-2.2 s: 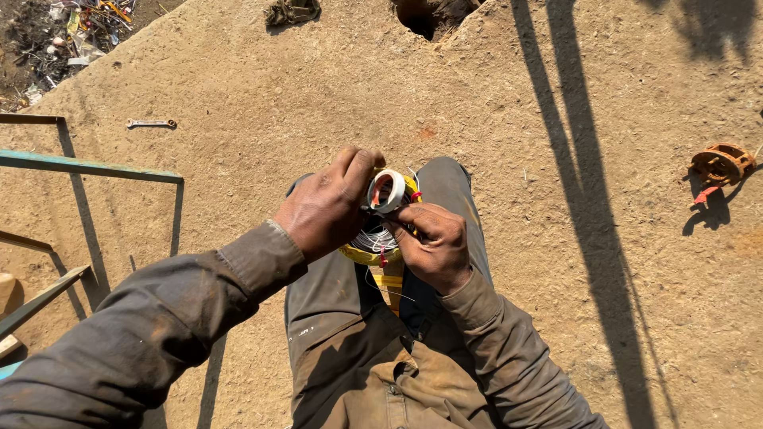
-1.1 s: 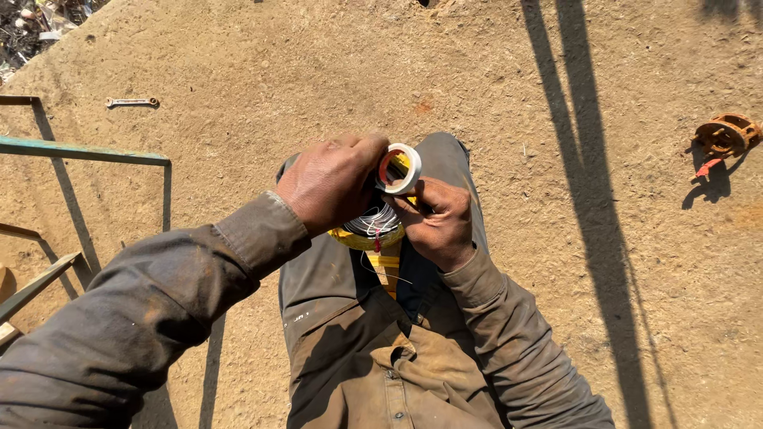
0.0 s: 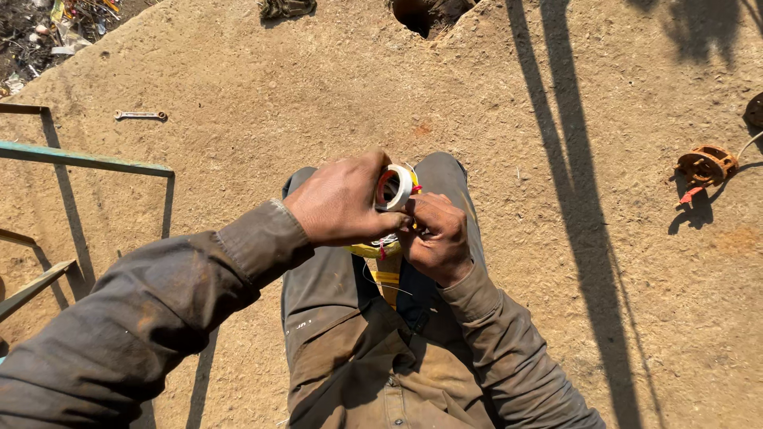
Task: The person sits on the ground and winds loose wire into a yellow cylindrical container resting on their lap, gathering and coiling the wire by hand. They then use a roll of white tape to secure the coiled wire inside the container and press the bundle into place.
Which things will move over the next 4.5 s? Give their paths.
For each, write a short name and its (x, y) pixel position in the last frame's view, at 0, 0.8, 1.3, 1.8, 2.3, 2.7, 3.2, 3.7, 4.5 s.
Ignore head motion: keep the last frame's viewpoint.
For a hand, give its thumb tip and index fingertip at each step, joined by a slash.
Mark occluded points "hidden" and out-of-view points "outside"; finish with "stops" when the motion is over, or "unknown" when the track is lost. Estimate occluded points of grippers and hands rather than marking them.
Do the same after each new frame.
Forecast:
white tape roll: (393, 188) (394, 175) (379, 179) (377, 170) (375, 183) (371, 181) (378, 179) (367, 205) (379, 217)
left hand: (399, 218)/(378, 175) (377, 193)/(373, 164) (392, 208)/(380, 161) (362, 196)/(368, 127) (387, 215)/(387, 168) (370, 202)/(367, 147) (398, 207)/(378, 177) (368, 222)/(372, 155) (375, 247)/(393, 193)
right hand: (394, 220)/(394, 213) (390, 206)/(387, 197) (391, 204)/(391, 194) (385, 207)/(384, 196) (391, 205)/(390, 193) (385, 208)/(382, 196) (389, 212)/(388, 202) (383, 210)/(383, 199) (397, 200)/(396, 188)

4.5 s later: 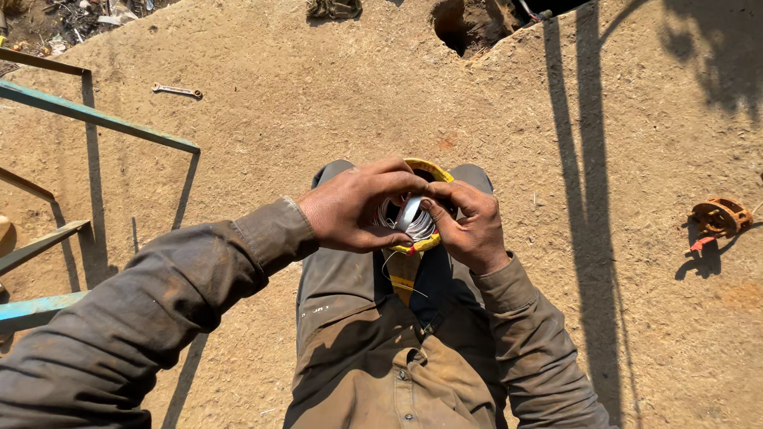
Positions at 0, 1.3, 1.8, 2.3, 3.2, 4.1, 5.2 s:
white tape roll: (410, 214) (404, 188) (421, 168) (397, 203) (402, 167) (405, 173) (407, 176)
left hand: (402, 243)/(427, 193) (405, 214)/(416, 134) (429, 195)/(411, 166) (399, 224)/(408, 165) (417, 188)/(421, 165) (398, 204)/(410, 138) (397, 193)/(402, 164)
right hand: (425, 202)/(426, 191) (419, 206)/(417, 193) (426, 205)/(426, 196) (419, 207)/(415, 195) (420, 200)/(418, 189) (416, 200)/(416, 190) (412, 206)/(410, 196)

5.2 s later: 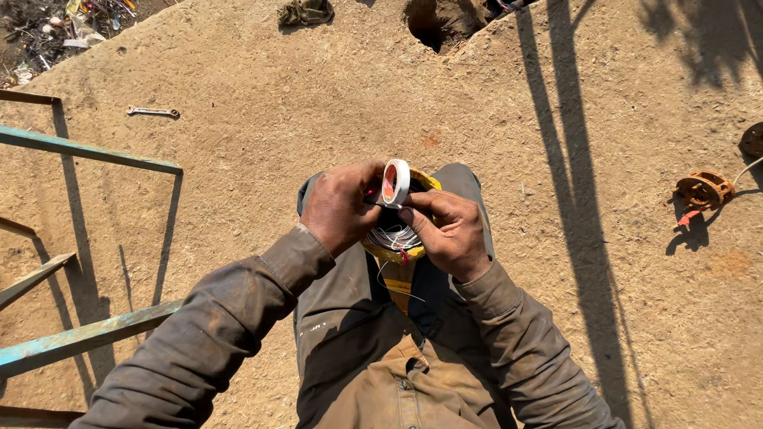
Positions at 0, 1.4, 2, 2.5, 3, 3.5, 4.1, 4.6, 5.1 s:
white tape roll: (395, 182) (400, 177) (398, 218) (396, 178) (380, 203) (403, 172) (383, 173) (390, 188) (389, 169)
coiled white wire bundle: (395, 236) (407, 234) (402, 234) (411, 230) (407, 233) (411, 231) (399, 231) (408, 233) (400, 234)
left hand: (386, 201)/(389, 171) (406, 222)/(396, 131) (398, 260)/(405, 196) (400, 213)/(390, 151) (385, 230)/(385, 176) (394, 193)/(394, 136) (397, 193)/(400, 158) (397, 224)/(386, 199) (403, 188)/(398, 159)
right hand: (403, 213)/(400, 203) (423, 207)/(418, 197) (422, 199)/(416, 190) (423, 204)/(416, 192) (414, 199)/(410, 188) (421, 198)/(417, 188) (411, 191)/(409, 181) stops

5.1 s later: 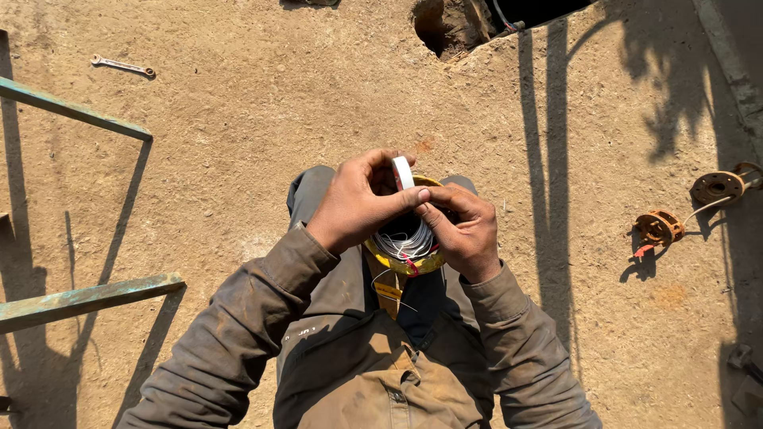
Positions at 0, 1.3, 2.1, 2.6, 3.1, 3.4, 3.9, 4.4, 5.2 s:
white tape roll: (403, 175) (390, 191) (405, 171) (396, 196) (404, 179) (399, 178) (417, 216) (396, 185) (394, 214)
left hand: (417, 197)/(412, 166) (409, 218)/(408, 169) (421, 192)/(423, 173) (416, 224)/(408, 173) (419, 201)/(377, 140) (414, 198)/(414, 158) (415, 240)/(410, 204) (395, 212)/(379, 144) (389, 222)/(396, 184)
right hand: (420, 205)/(417, 193) (422, 200)/(417, 191) (428, 203)/(422, 190) (428, 193)/(425, 186) (432, 197)/(427, 190) (432, 195)/(427, 187) (430, 196)/(426, 185) stops

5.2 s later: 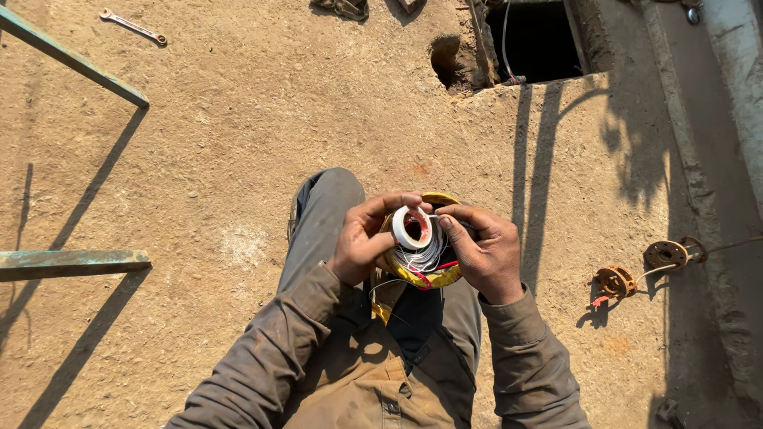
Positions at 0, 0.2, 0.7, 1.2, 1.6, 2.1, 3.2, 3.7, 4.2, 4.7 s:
white tape roll: (411, 226) (433, 226) (409, 212) (443, 211) (440, 251) (440, 208) (448, 220) (445, 232) (439, 256) (435, 262)
left hand: (406, 233)/(417, 198) (421, 231)/(414, 186) (417, 239)/(434, 197) (437, 239)/(431, 230) (424, 230)/(438, 234) (428, 245)/(410, 242) (442, 246)/(433, 230) (440, 255)/(417, 238) (428, 255)/(422, 242) (420, 239)/(423, 242)
right hand: (444, 220)/(440, 211) (446, 217)/(441, 209) (447, 233)/(413, 224) (450, 229)/(453, 225) (464, 265)/(444, 255) (441, 242)/(437, 219) (453, 246)/(453, 225) (469, 257)/(460, 249) (463, 267)/(451, 260) (446, 271)/(437, 260)

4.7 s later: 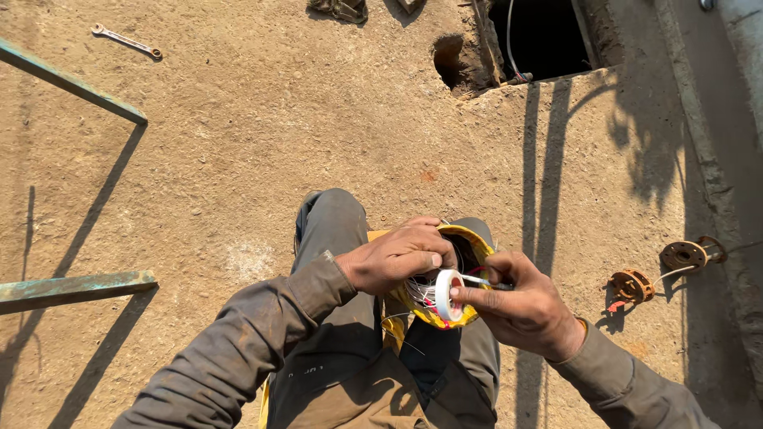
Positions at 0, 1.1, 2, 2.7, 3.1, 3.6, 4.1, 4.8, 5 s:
white tape roll: (449, 294) (460, 249) (442, 306) (446, 288) (460, 261) (449, 246) (441, 265) (447, 252) (453, 274)
left hand: (434, 271)/(437, 273) (444, 281)/(435, 273) (449, 287)/(440, 281) (434, 297)/(420, 274) (432, 278)/(428, 275) (447, 276)/(439, 260) (428, 288)/(414, 272) (440, 286)/(431, 267) (427, 285)/(429, 273)
right hand: (461, 303)/(451, 293) (462, 282)/(457, 264) (483, 332)/(471, 321) (471, 308)/(465, 302) (458, 294)/(450, 279) (452, 280)/(447, 263) (462, 282)/(458, 271) (456, 292)/(454, 273) (456, 301)/(456, 286)

